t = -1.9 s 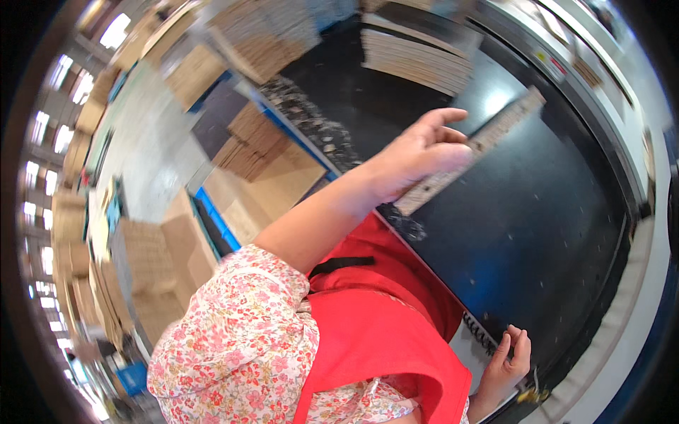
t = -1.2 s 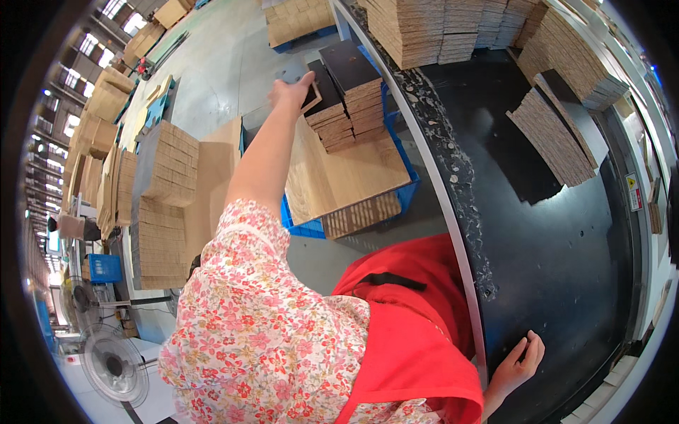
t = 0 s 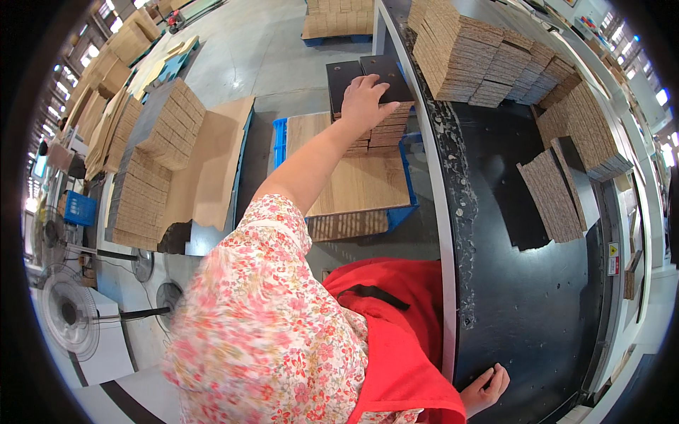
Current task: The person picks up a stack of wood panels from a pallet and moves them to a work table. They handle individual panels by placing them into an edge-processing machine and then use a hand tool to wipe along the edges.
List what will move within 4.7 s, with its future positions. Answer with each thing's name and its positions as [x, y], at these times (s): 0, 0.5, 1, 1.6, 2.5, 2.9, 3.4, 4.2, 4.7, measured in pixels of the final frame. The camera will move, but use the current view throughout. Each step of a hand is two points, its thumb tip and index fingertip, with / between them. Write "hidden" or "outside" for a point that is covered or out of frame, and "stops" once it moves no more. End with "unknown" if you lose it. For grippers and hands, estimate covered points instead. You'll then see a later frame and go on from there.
plain black wood panel: [576, 180] [576, 180] [576, 180] [572, 172] [538, 308] [535, 310] [547, 311] [545, 316] [542, 318]
left hand: [391, 102]/[381, 84] [384, 101]/[377, 83] [546, 183]/[551, 154] [571, 231]/[590, 197] [555, 304]/[580, 267] [520, 279]/[551, 262] [524, 303]/[547, 287] [521, 305]/[547, 293] [520, 305]/[546, 292]
right hand: [493, 372]/[499, 366] [486, 373]/[494, 367] [486, 371]/[494, 366] [490, 370]/[494, 366] [484, 366]/[493, 364] [483, 368]/[491, 364] [524, 364]/[536, 358] [518, 365]/[530, 360] [517, 365]/[528, 361]

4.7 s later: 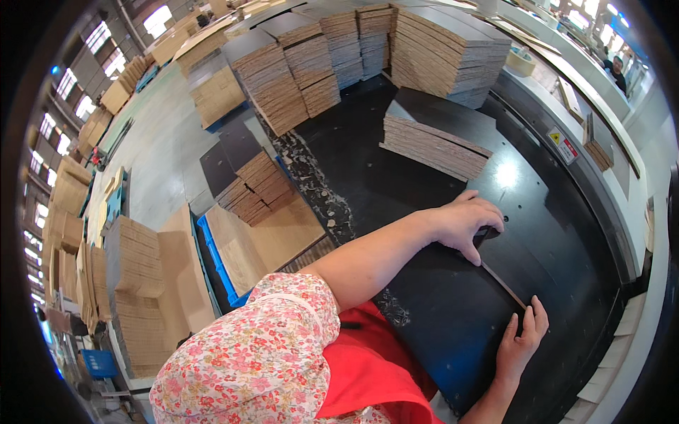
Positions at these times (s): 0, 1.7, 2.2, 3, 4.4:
left hand: [475, 262]/[500, 232] [467, 256]/[496, 223] [472, 256]/[499, 222] [479, 260]/[504, 227] [475, 257]/[517, 211]

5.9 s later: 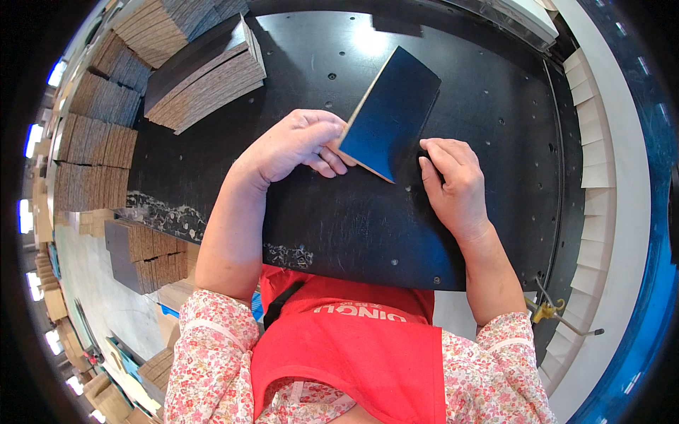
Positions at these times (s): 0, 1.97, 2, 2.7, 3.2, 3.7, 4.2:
plain black wood panel: [390, 114] [484, 110] [485, 111] [477, 116] [470, 116] [466, 116] [506, 82]
black drilled wood panel: hidden [427, 8] [427, 9] [411, 60] [398, 63] [393, 60] [392, 59]
left hand: [343, 123]/[352, 137] [405, 32]/[394, 2] [404, 32]/[394, 3] [378, 90]/[365, 56] [377, 98]/[353, 58] [376, 98]/[348, 57] [359, 95]/[352, 60]
right hand: [422, 160]/[426, 147] [448, 155]/[449, 142] [449, 155]/[449, 142] [454, 149]/[456, 135] [460, 150]/[461, 135] [460, 151]/[463, 136] [483, 104]/[488, 99]

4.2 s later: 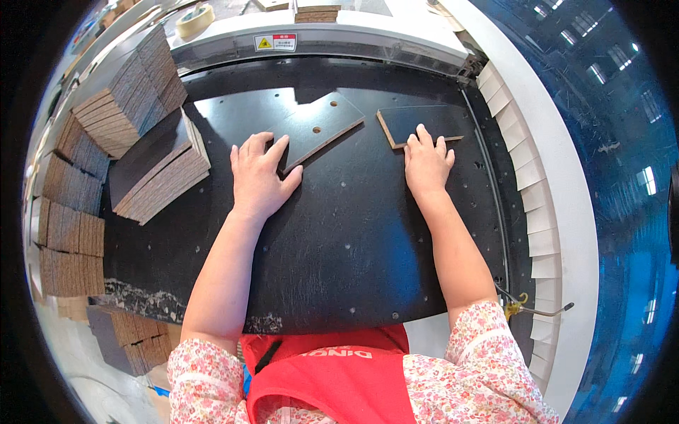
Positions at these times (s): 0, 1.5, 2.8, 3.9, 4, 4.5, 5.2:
plain black wood panel: [420, 125] [447, 79] [447, 77] hidden hidden hidden hidden
black drilled wood panel: [316, 129] [318, 128] [387, 137] [473, 96] [476, 99] [487, 97] [488, 105]
left hand: [293, 170]/[282, 138] [291, 174]/[286, 140] [298, 171]/[298, 138] stops
right hand: [407, 147]/[411, 141] [425, 82]/[446, 94] [378, 151]/[386, 111] [485, 117]/[489, 111] [489, 109]/[493, 104] [489, 105]/[496, 111] [489, 115]/[496, 117]

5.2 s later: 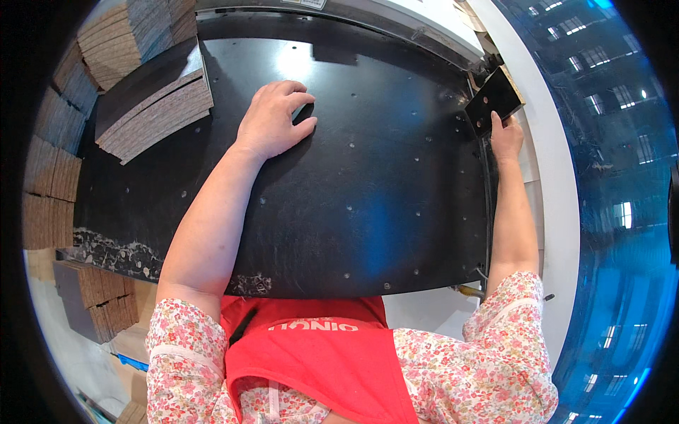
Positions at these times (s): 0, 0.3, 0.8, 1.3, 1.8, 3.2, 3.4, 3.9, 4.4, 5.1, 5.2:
black drilled wood panel: [493, 102] [483, 100] [492, 145] [453, 123] [371, 134] [364, 132] [363, 132] [367, 133] [347, 120] [352, 128] [354, 113]
yellow air blow gun: [470, 289] [470, 289] [470, 289] [470, 289] [470, 289] [434, 228] [432, 225] [490, 219] [449, 228] [500, 281] [500, 287]
left hand: [309, 117]/[310, 97] [309, 117]/[309, 98] [309, 116]/[310, 100] [319, 124]/[318, 94] [345, 135]/[343, 111] [332, 116]/[332, 105] [331, 116]/[331, 106] [331, 114]/[333, 108] [309, 97]/[314, 98] [340, 153]/[327, 102] [344, 151]/[330, 100]
right hand: [493, 111]/[498, 115] [489, 119]/[495, 121] [485, 138]/[485, 137] [472, 137]/[464, 127] [433, 208]/[447, 192] [429, 241]/[434, 248] [423, 238]/[429, 244] [478, 225]/[480, 233] [444, 242]/[449, 243] [487, 279]/[488, 265] [481, 286]/[478, 272]

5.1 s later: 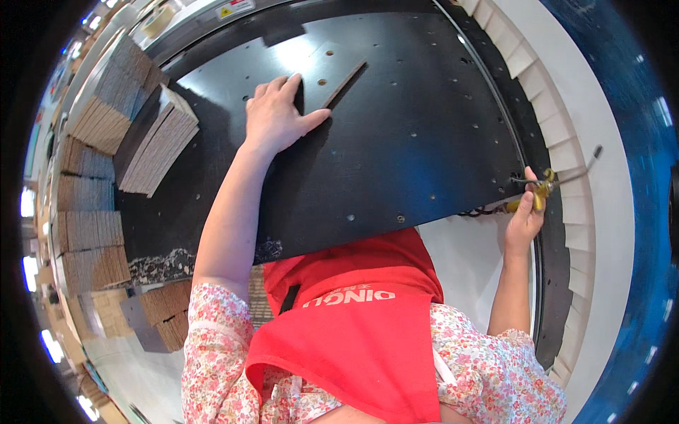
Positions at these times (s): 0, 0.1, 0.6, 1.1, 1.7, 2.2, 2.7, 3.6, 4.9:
black drilled wood panel: [324, 85] [319, 72] [318, 66] [314, 69] [229, 95] [184, 173] [137, 336] [150, 336] [154, 334]
yellow air blow gun: [542, 188] [539, 192] [416, 175] [549, 169] [550, 199] [541, 201] hidden hidden hidden
left hand: [321, 111]/[292, 75] [325, 107]/[294, 72] [329, 86]/[295, 64] [317, 88]/[288, 67] [220, 121]/[216, 102] [198, 213]/[180, 190] [146, 328]/[148, 346] [158, 336]/[157, 345] [165, 346]/[165, 346]
right hand: [530, 191]/[527, 175] [520, 198]/[513, 183] [418, 192]/[436, 200] [534, 170]/[522, 169] [534, 197]/[529, 191] [491, 221]/[492, 213] [380, 150]/[380, 142] [388, 152]/[387, 143] [386, 154]/[385, 146]

